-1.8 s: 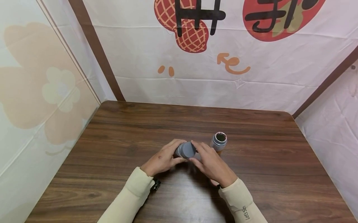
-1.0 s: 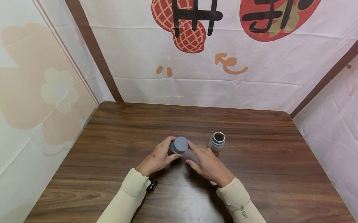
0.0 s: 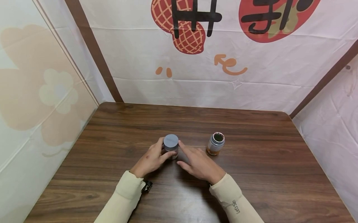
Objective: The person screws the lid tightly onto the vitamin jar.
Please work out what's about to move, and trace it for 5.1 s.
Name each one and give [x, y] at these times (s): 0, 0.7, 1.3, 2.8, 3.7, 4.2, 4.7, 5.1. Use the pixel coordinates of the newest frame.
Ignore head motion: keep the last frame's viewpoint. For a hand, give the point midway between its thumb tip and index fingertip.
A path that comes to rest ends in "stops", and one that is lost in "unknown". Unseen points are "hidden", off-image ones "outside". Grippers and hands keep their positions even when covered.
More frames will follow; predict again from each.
vitamin jar with gray lid: [171, 146] [169, 144] [165, 142] [154, 133] stops
left hand: [166, 145] [162, 144] [157, 141] [146, 132] [145, 131] [143, 137] [153, 146] [164, 144]
right hand: [171, 151] [168, 150] [163, 147] unknown

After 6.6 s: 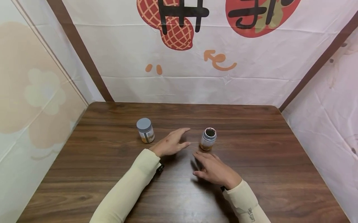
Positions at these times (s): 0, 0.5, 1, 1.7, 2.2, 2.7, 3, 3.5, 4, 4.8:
gray vitamin jar: [208, 139] [208, 139] [208, 139] [209, 139] [209, 138] [209, 139] [207, 139] [206, 140] [205, 140] [201, 141]
left hand: [183, 136] [189, 135] [195, 134] [201, 135] [203, 135] [202, 135] [202, 136] [201, 137] [200, 138] [196, 139]
right hand: [186, 162] [194, 165] [198, 170] [197, 172] [198, 173] [198, 174] [197, 174] [197, 173] [198, 170] [197, 167]

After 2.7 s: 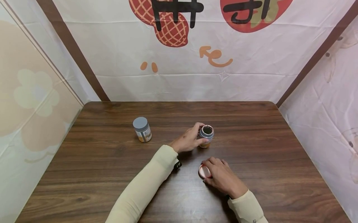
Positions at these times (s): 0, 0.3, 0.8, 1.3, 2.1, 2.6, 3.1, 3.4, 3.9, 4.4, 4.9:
gray vitamin jar: [206, 136] [205, 137] [203, 138] [202, 138] [198, 139] [197, 140] [196, 142] [196, 142] stops
gray lid with orange interior: [205, 172] [205, 171] [204, 171] [205, 169] [204, 165] [204, 164] [205, 162] [205, 161] [207, 156] [208, 152] [208, 149]
left hand: [200, 133] [199, 133] [198, 135] [197, 136] [193, 137] [192, 139] [192, 141] [191, 142] [191, 143] [191, 145] [190, 146]
right hand: [196, 172] [195, 172] [195, 171] [196, 168] [194, 165] [195, 163] [196, 161] [197, 159] [198, 154] [200, 150] [201, 149]

